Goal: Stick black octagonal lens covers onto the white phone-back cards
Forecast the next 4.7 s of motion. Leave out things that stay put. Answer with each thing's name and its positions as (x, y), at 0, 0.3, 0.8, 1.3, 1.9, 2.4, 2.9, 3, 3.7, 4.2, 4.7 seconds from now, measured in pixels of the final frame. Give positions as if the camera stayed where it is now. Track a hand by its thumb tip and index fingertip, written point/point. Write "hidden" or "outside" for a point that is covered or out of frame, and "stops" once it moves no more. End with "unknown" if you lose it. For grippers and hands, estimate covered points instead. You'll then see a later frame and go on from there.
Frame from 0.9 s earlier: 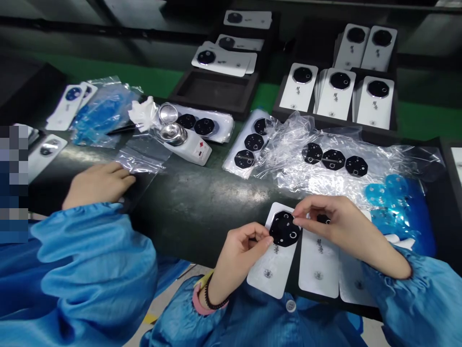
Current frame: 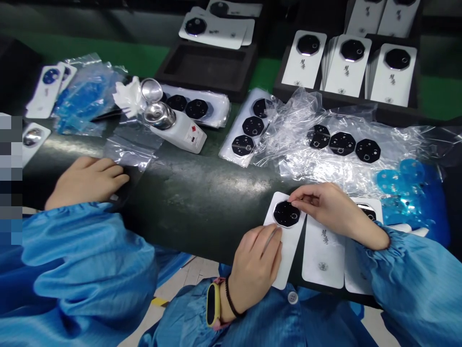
left hand: (278, 242)/(283, 230) (278, 241)/(282, 230) (279, 242)/(283, 230) (279, 241)/(284, 226) (278, 237)/(284, 223) (277, 235)/(279, 219) (277, 235)/(279, 218) (277, 234)/(279, 219) stops
right hand: (292, 201)/(286, 207) (293, 201)/(287, 207) (296, 202)/(289, 208) (296, 202)/(289, 206) (296, 203)/(290, 209) (299, 202)/(287, 207) (304, 203)/(290, 208) (305, 202)/(291, 208) (299, 199)/(287, 200) stops

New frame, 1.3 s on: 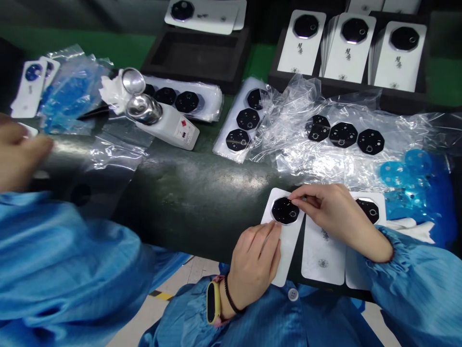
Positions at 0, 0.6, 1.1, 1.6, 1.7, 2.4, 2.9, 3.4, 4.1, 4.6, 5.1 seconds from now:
white phone-back card: (280, 237) (280, 237) (280, 237) (280, 237) (280, 237) (280, 237) (280, 237) (280, 237) (280, 237) (281, 239) (305, 261)
black octagonal lens cover: (285, 210) (285, 209) (284, 209) (285, 207) (285, 207) (283, 203) (283, 203) (283, 203) (285, 205) (289, 212) (323, 274)
left hand: (277, 239)/(282, 224) (275, 235)/(282, 221) (274, 234)/(276, 216) (274, 233)/(277, 216) (274, 232)/(276, 216) (272, 227)/(274, 213) (271, 228)/(274, 214) (272, 229)/(274, 214) (272, 231)/(277, 216) (275, 235)/(278, 219) (303, 274)/(316, 264)
right hand: (294, 198)/(287, 202) (294, 200)/(288, 205) (298, 198)/(285, 203) (303, 199)/(288, 205) (303, 198)/(289, 205) (297, 195)/(285, 197) (299, 196)/(286, 194) (300, 197)/(285, 197) (311, 215)/(295, 207) (316, 204)/(303, 200) (353, 260)/(352, 267)

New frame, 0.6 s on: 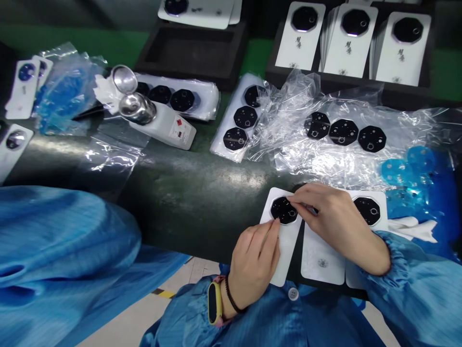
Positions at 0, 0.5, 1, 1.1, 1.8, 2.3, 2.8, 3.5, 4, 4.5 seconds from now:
white phone-back card: (279, 237) (279, 237) (279, 237) (279, 237) (279, 237) (279, 237) (279, 237) (279, 237) (281, 240) (304, 263)
black octagonal lens cover: (284, 209) (283, 209) (283, 207) (283, 207) (282, 203) (281, 203) (282, 203) (284, 206) (287, 213) (321, 281)
left hand: (274, 236)/(280, 221) (273, 234)/(274, 217) (273, 234)/(275, 216) (273, 233)/(275, 217) (271, 228)/(273, 213) (269, 228)/(273, 214) (271, 229)/(273, 215) (271, 232)/(275, 217) (273, 237)/(276, 220) (299, 282)/(314, 270)
right hand: (293, 200)/(287, 206) (297, 198)/(284, 203) (302, 199)/(287, 205) (302, 198)/(287, 205) (296, 195)/(284, 197) (298, 196)/(285, 194) (299, 197)/(284, 197) (310, 216)/(294, 207) (315, 204)/(302, 200) (352, 264)/(352, 272)

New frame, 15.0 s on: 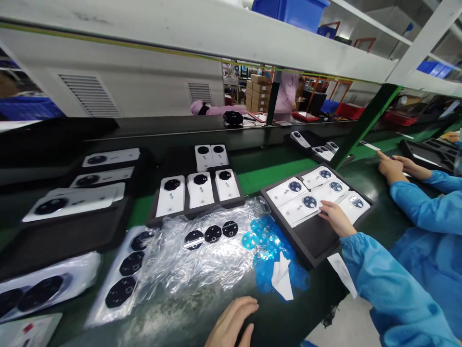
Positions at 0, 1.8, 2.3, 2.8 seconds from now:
white phone-back card: (300, 208) (300, 208) (300, 208) (314, 206)
right hand: (316, 198)/(315, 197) (313, 208)/(315, 204) unknown

